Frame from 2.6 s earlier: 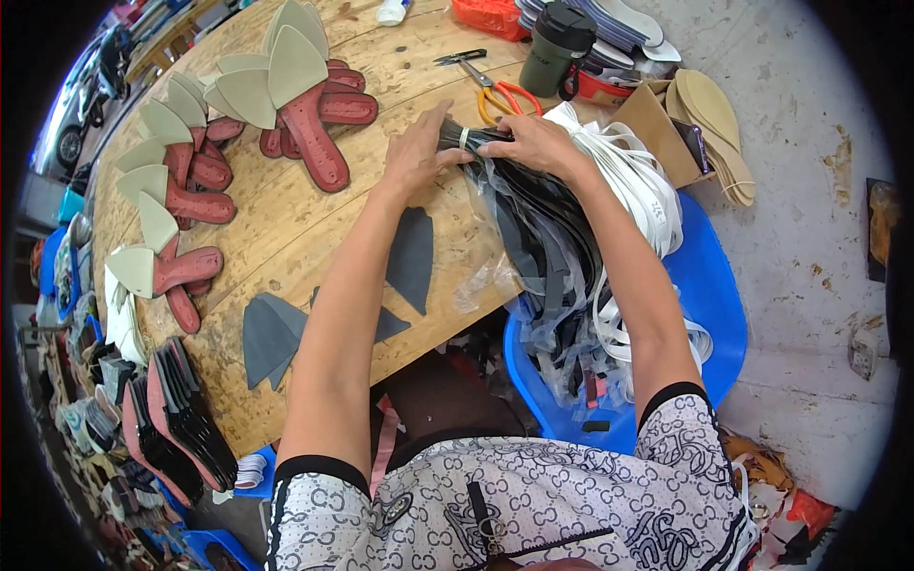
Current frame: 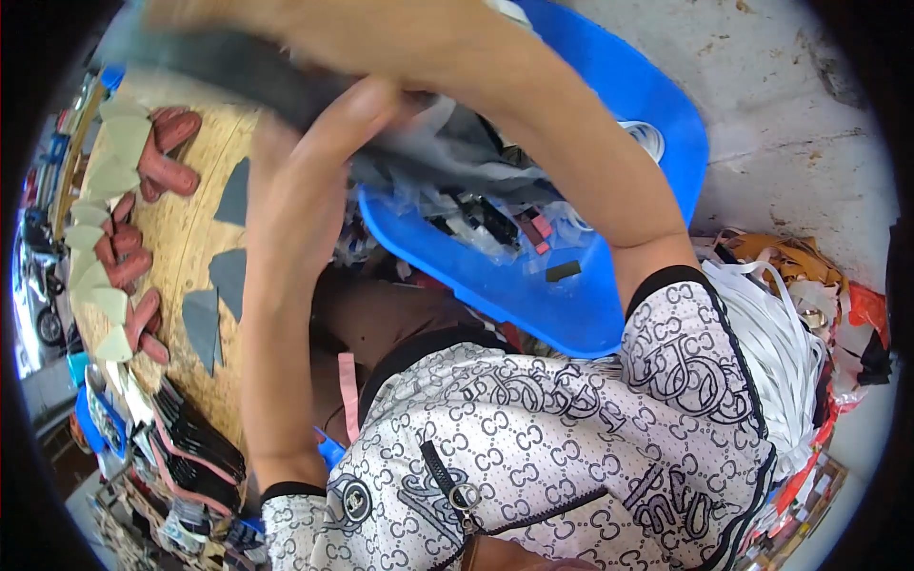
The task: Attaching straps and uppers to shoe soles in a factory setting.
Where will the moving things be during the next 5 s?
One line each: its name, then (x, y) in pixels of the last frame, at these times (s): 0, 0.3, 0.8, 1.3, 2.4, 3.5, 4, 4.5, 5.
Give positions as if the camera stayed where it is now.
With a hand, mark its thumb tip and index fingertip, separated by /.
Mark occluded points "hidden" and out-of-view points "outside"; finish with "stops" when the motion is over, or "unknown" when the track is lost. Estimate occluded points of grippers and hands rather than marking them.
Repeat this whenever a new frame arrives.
bunch of dark grey straps: (307, 100) (318, 398) (394, 343) (415, 321) (380, 352) (318, 445) (332, 455) (312, 415) (342, 398)
clear plastic film strip: hidden (317, 409) hidden hidden hidden (301, 464) (294, 466) (297, 467) (220, 352)
left hand: (382, 89)/(378, 60) (210, 471)/(224, 458) (289, 462)/(302, 464) (309, 467)/(322, 471) (320, 474)/(324, 460) (296, 479)/(296, 465) (306, 478)/(307, 469) (304, 477)/(294, 468) (320, 471)/(312, 463)
right hand: outside/(207, 9) (368, 298)/(389, 292) (410, 224)/(413, 219) (472, 116)/(469, 108) (577, 81)/(581, 72) (323, 453)/(303, 448) (285, 462)/(293, 462) (303, 472)/(309, 462) (213, 319)/(220, 334)

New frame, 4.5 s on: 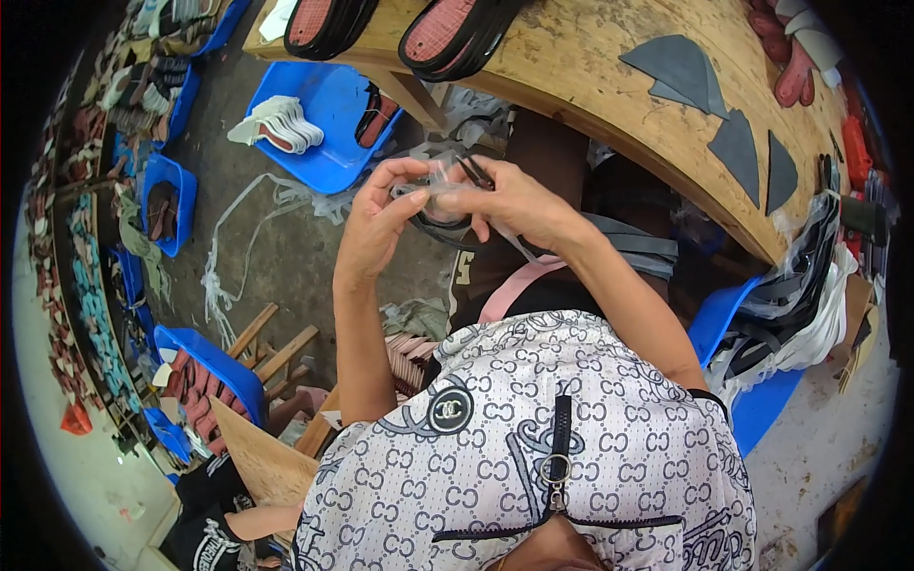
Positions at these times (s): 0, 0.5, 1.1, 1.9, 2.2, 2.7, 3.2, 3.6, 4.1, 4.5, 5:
bunch of dark grey straps: (607, 240) (539, 232) (521, 223) (457, 215) (489, 217) (518, 244) (599, 210) (595, 200) (523, 191) (532, 218) (507, 204)
clear plastic film strip: (443, 178) (695, 113) (691, 296) hidden hidden hidden hidden hidden hidden hidden hidden
single glossy black strap: hidden hidden hidden hidden hidden (490, 141) (533, 144) (524, 251) (561, 235) (676, 266) (750, 350)
black thread snips: (476, 173) hidden hidden hidden hidden (526, 140) (538, 207) (554, 213) (785, 328) (837, 370) hidden
left hand: (422, 194)/(424, 168) (397, 198)/(397, 177) (356, 194)/(369, 203) (419, 165)/(408, 148) (400, 162)/(388, 148) (439, 187)/(460, 190) (498, 208)/(517, 206) (502, 198)/(521, 189) (435, 186)/(447, 176) (362, 209)/(365, 209) (345, 193)/(340, 182)
right hand: (451, 199)/(458, 201) (779, 177)/(764, 176) (663, 295)/(666, 294) (499, 218)/(490, 165) (494, 190)/(489, 184) (528, 153)/(527, 132) (506, 236)/(526, 229) (531, 222)/(533, 206) (683, 207)/(682, 199) (843, 351)/(841, 348) (822, 418)/(820, 419)

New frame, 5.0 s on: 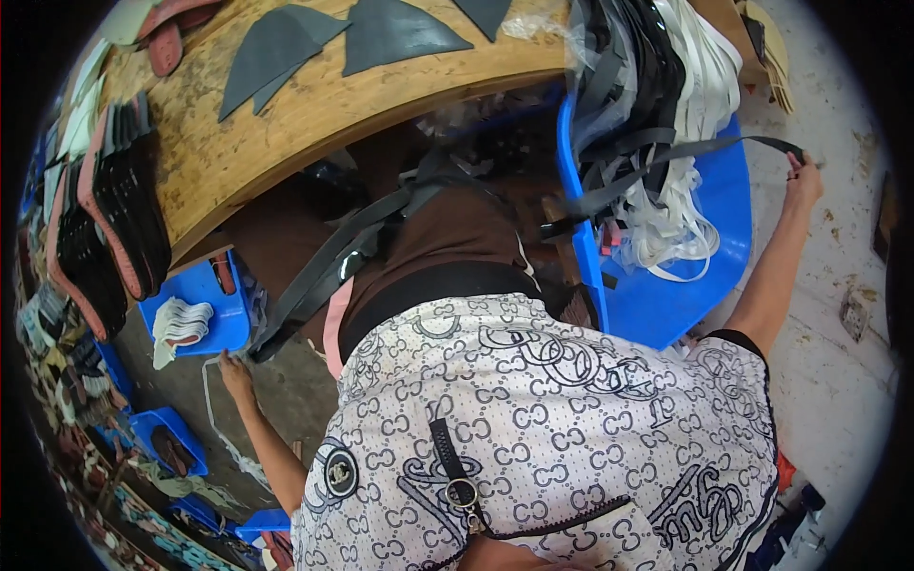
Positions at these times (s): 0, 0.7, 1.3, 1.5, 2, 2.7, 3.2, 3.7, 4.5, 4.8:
bunch of dark grey straps: (357, 236) (180, 406) stops
single glossy black strap: (671, 154) (543, 160) (330, 348) (585, 252) (447, 138) (372, 139) (427, 188) (412, 174) (419, 149) (426, 150)
red sole with cream toe: hidden hidden (127, 26) (127, 26) (127, 26) (127, 26) (127, 26) (132, 23) (139, 20) (146, 20)
left hand: (230, 355)/(223, 349) (504, 219)/(533, 214) (85, 426)/(82, 417) (126, 271)/(136, 270) (442, 188)/(453, 172) (371, 155)/(387, 145) (425, 200)/(439, 201) (409, 188)/(420, 192) unknown
right hand: (802, 154)/(802, 156) (548, 184)/(546, 176) (786, 171)/(782, 166) (806, 180)/(803, 182) (439, 95)/(411, 121) (385, 134)/(376, 136) (434, 171)/(437, 174) (423, 174)/(426, 169) (421, 143)/(418, 156) (426, 139)/(428, 153)

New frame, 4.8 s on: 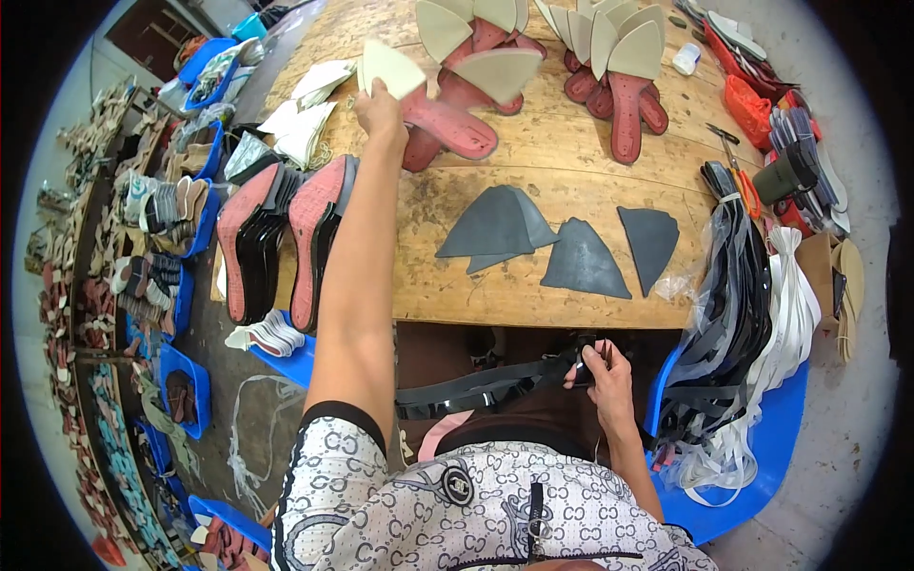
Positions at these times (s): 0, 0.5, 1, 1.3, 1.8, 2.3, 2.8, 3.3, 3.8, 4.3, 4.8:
single glossy black strap: (586, 357) (617, 326) (573, 320) (565, 318) (600, 326) (528, 377) (582, 425) (559, 387) (465, 342) (599, 352) (602, 336)
red sole with cream toe: (426, 111) (504, 272) (530, 362) (532, 349) (568, 392) (518, 346) (539, 409) (536, 415) (467, 371) (517, 412) (541, 438)
black thread snips: hidden (656, 334) (584, 353) hidden hidden hidden hidden hidden hidden (610, 395) (597, 361)
left hand: (378, 79)/(385, 85) (460, 199)/(474, 186) (502, 302)/(520, 295) (502, 296)/(516, 290) (542, 418)/(593, 328) (516, 379)/(531, 369) (508, 479)/(525, 386) (498, 465)/(515, 408) (490, 408)/(485, 362) (543, 443)/(547, 386) (531, 429)/(522, 426)
right hand: (589, 350)/(585, 359) (620, 316)/(613, 312) (584, 312)/(583, 316) (572, 309)/(568, 312) (583, 324)/(571, 338) (563, 369)/(539, 382) (592, 405)/(588, 396) (605, 388)/(579, 389) (517, 324)/(479, 325) (613, 344)/(588, 353) (633, 340)/(610, 351)

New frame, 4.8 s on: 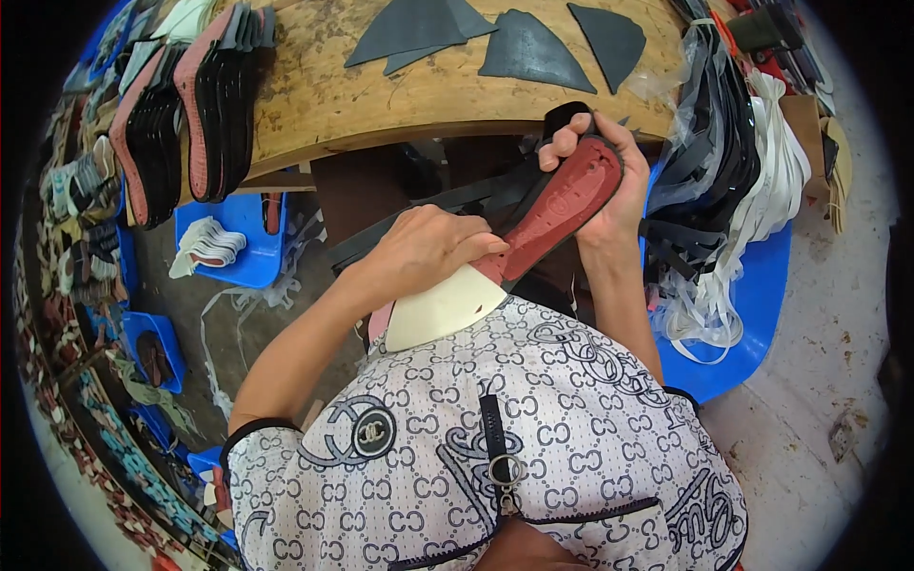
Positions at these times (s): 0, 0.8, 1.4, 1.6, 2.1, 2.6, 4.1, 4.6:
single glossy black strap: (568, 117) (413, 64) (517, 98) (564, 79) (511, 136) (541, 76) (617, 155) (587, 100)
red sole with cream toe: (507, 260) (376, 171) (429, 121) (485, 85) (480, 185) (518, 110) (593, 202) (575, 138)
black thread snips: (569, 133) (500, 4) (629, 216) hidden hidden hidden (710, 140) (628, 162)
left hand: (492, 249)/(481, 251) (432, 240)/(421, 118) (509, 127)/(476, 31) (542, 80)/(478, 6) (478, 44)/(473, 25) (446, 58)/(455, 49) (574, 275)/(576, 178) (574, 204)/(564, 125)
right hand: (611, 121)/(583, 130) outside/(411, 28) (570, 153)/(538, 144) (550, 72)/(539, 63) (534, 150)/(520, 134) (478, 198)/(601, 76) (656, 121)/(660, 151) (640, 125)/(602, 133)

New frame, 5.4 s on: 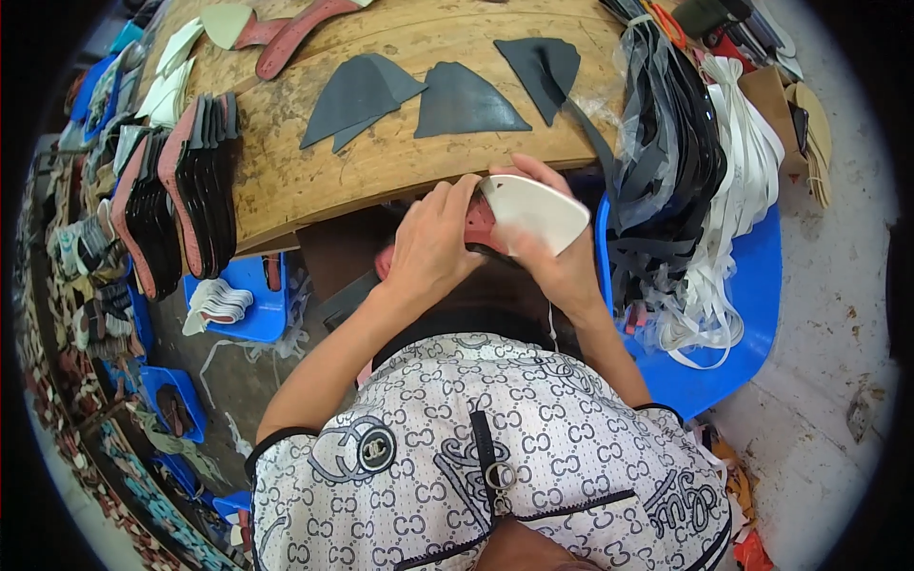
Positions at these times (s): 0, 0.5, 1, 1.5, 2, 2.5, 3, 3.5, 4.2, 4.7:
single glossy black strap: (493, 254) (456, 318) (429, 223) (390, 157) (353, 196) (403, 151) (396, 190) (394, 144) (349, 189) (397, 247)
red sole with cream toe: (486, 221) (449, 269) (406, 171) (357, 133) (350, 128) (372, 146) (361, 162) (361, 146) (331, 178) (374, 192)
black thread snips: hidden hidden (478, 138) (467, 160) (456, 183) (445, 205) (419, 161) (439, 152) (485, 163) hidden
dark grey triangular toe piece: (466, 103) (466, 103) (466, 103) (466, 103) (466, 103) (466, 103) (466, 103) (466, 103) (453, 121) (497, 95)
left hand: (491, 253)/(472, 175) (437, 274)/(449, 247) (383, 133)/(411, 135) (313, 93)/(337, 84) (352, 116)/(380, 106) (338, 112)/(397, 102) (323, 140)/(367, 111) (344, 136)/(367, 128) (287, 155)/(329, 162) (398, 193)/(393, 183)
right hand: (522, 215)/(531, 161) (489, 193)/(473, 189) (433, 144)/(439, 154) (421, 222)/(434, 224) (402, 139)/(412, 148) (412, 187)/(407, 206) (381, 156)/(397, 178) (395, 161)/(415, 180) (494, 169)/(486, 131) (502, 159)/(497, 126)

